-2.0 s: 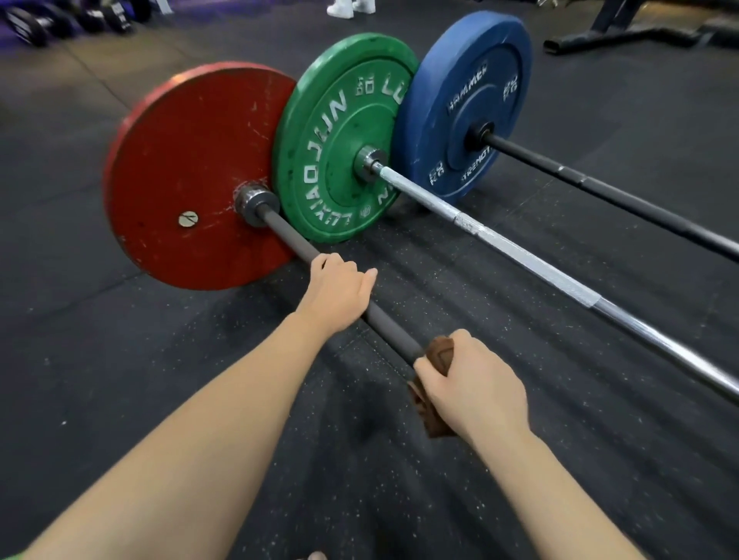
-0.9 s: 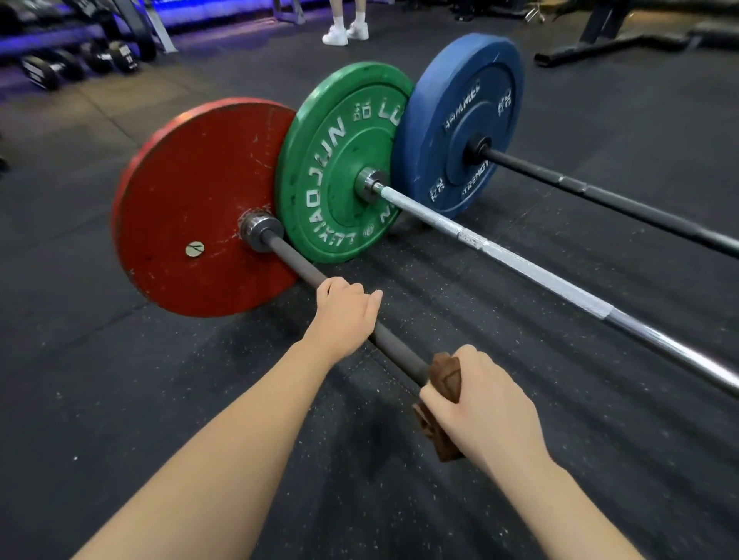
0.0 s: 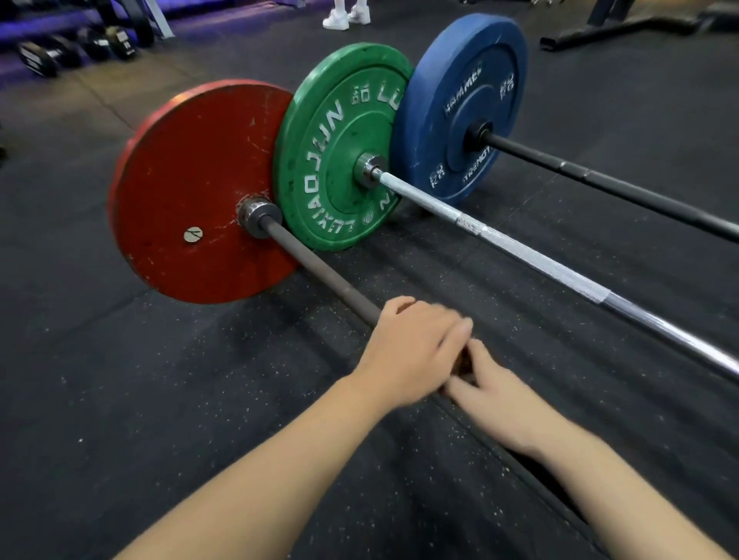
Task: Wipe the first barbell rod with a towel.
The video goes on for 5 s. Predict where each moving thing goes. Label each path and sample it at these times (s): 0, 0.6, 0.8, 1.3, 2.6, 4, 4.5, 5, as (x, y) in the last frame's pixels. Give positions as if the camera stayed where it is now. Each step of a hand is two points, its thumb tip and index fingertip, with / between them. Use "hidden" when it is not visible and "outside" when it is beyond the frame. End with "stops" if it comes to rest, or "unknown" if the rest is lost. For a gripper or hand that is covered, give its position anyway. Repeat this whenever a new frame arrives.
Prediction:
brown towel: (460, 363) hidden hidden hidden (383, 307) (346, 274) (332, 259) (315, 259)
left hand: (458, 321)/(456, 337) (399, 288)/(390, 303) (418, 308)/(411, 320) (400, 292)/(394, 306) (377, 280)/(378, 296) (338, 261)/(351, 263) (320, 251)/(333, 249) (329, 257)/(332, 250)
right hand: (442, 376)/(447, 355) (441, 389)/(462, 395) (441, 390)/(465, 397) (440, 390)/(465, 396) (444, 389)/(467, 398) (446, 390)/(470, 401) (446, 389)/(477, 402) (443, 389)/(471, 399)

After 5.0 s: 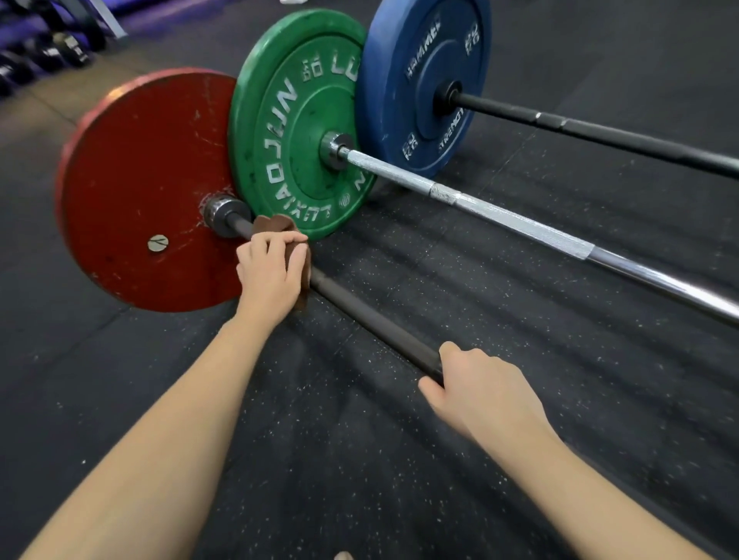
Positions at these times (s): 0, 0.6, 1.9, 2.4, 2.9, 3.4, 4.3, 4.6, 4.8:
brown towel: (284, 252) (290, 249) (266, 243) (250, 231) (251, 238) (281, 258) (239, 249) (257, 257) (263, 251)
left hand: (299, 248)/(301, 240) (301, 243)/(298, 240) (275, 220)/(262, 219) (260, 210)/(250, 207) (265, 209)/(251, 206) (287, 228)/(280, 224) (184, 223)/(236, 223) (225, 219)/(262, 231) (234, 217)/(256, 230)

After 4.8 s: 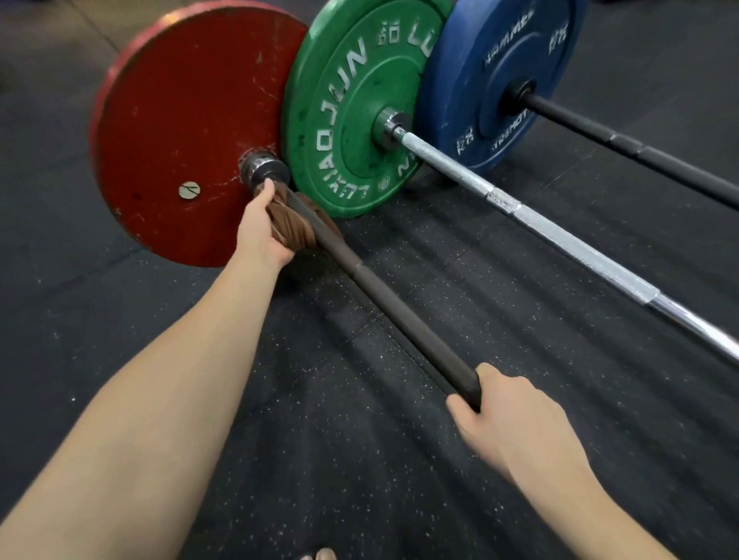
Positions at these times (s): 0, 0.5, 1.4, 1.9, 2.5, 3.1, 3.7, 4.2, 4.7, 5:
brown towel: (297, 222) (302, 232) (300, 225) (310, 232) (309, 230) (305, 232) (313, 238) (308, 236) (347, 279) (322, 251)
left hand: (275, 180)/(293, 198) (278, 205)/(304, 212) (284, 190)/(301, 199) (307, 184)/(314, 208) (302, 191)/(312, 207) (297, 192)/(303, 213) (306, 192)/(322, 222) (305, 197)/(319, 221) (344, 233)/(350, 254) (306, 213)/(299, 234)
right hand: (452, 385)/(479, 397) (454, 386)/(484, 401) (456, 386)/(483, 400) (457, 386)/(490, 404) (457, 386)/(488, 403) (459, 386)/(490, 403) (454, 389)/(485, 399) (458, 391)/(486, 397) stops

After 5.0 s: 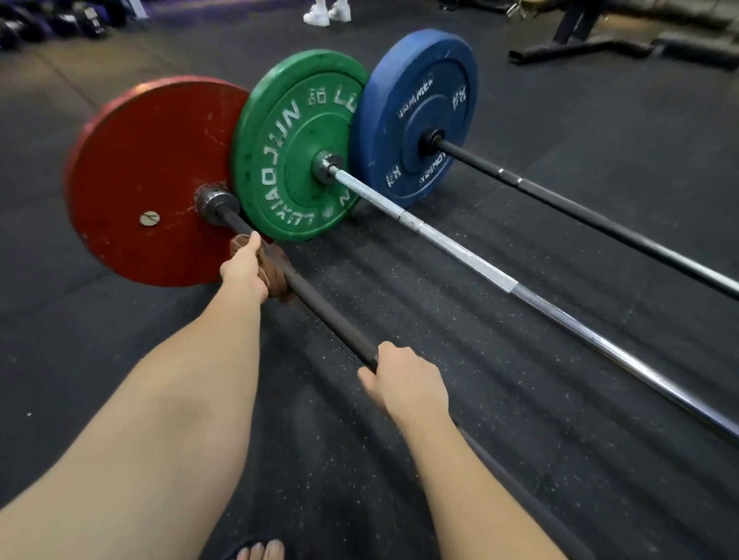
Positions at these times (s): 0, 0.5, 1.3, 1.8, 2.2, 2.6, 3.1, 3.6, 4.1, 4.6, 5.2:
brown towel: (269, 268) (287, 290) (302, 313) (315, 314) (314, 310) (323, 323) (306, 304) (326, 333) (349, 352) (316, 315) (352, 355)
left hand: (251, 235)/(249, 255) (276, 254)/(274, 273) (290, 275)/(290, 295) (311, 277)/(305, 297) (308, 267)/(290, 287) (319, 280)/(308, 303) (298, 266)/(285, 285) (318, 289)/(314, 304) (343, 308)/(340, 328) (304, 278)/(290, 297) (344, 304)/(332, 322)
right hand: (366, 364)/(385, 365) (364, 368)/(387, 366) (400, 399)/(432, 406) (402, 398)/(433, 407) (401, 398)/(434, 406) (401, 397)/(434, 405) (403, 397)/(436, 406) (402, 396)/(433, 406) (402, 399)/(434, 405) (456, 463)/(498, 475) (457, 465)/(503, 489)

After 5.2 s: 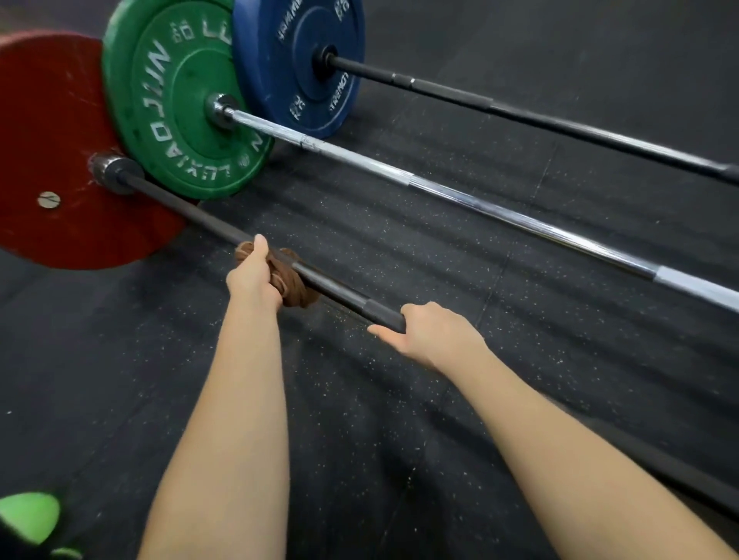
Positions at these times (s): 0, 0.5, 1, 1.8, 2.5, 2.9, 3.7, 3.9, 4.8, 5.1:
brown towel: (283, 276) (308, 289) (290, 279) (332, 301) (330, 302) (349, 314) (389, 337) (339, 308) (347, 314) (395, 340)
left hand: (259, 231)/(258, 253) (289, 252)/(291, 274) (272, 236)/(276, 261) (314, 265)/(316, 288) (317, 265)/(318, 288) (331, 270)/(330, 295) (375, 298)/(383, 315) (322, 262)/(323, 287) (324, 272)/(332, 291) (371, 300)/(391, 315)
right hand: (371, 326)/(414, 335) (371, 325)/(412, 335) (373, 324)/(414, 335) (374, 325)/(412, 334) (425, 352)/(449, 356) (428, 354)/(452, 356) (430, 354)/(450, 356) (432, 356)/(450, 356) (434, 354)/(452, 356) (437, 354)/(451, 355)

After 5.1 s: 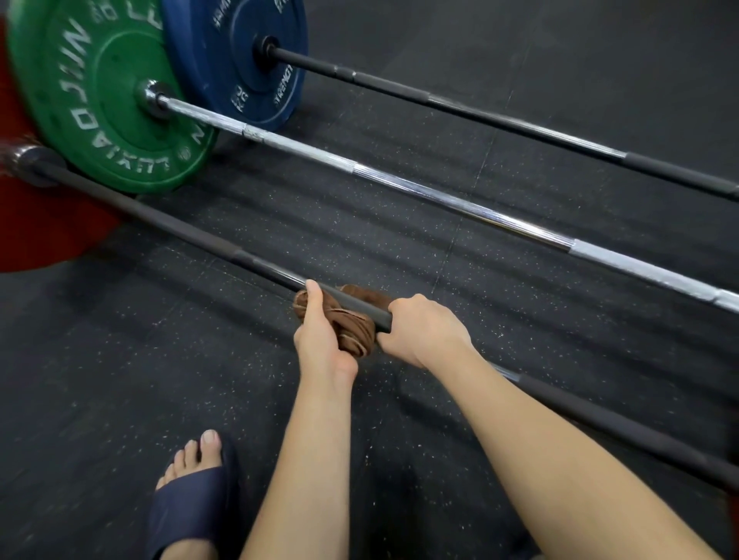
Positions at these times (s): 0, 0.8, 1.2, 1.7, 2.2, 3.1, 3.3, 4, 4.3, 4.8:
brown towel: (343, 320) (352, 324) (412, 348) (437, 361) (361, 327) (399, 343) (449, 368) (461, 377) (443, 365) (505, 397)
left hand: (317, 281)/(339, 297) (317, 283)/(339, 290) (371, 308)/(392, 324) (397, 319)/(419, 334) (328, 287)/(338, 314) (366, 302)/(386, 315) (413, 325)/(435, 340) (432, 328)/(449, 347) (413, 319)/(426, 341) (476, 346)/(488, 373)
right hand: (384, 329)/(397, 330) (425, 354)/(440, 337) (485, 384)/(510, 390) (488, 385)/(512, 391) (484, 382)/(512, 389) (483, 382)/(514, 391) (483, 383)/(512, 390) (484, 382)/(516, 391) (482, 390)/(515, 390) (622, 456)/(616, 420)

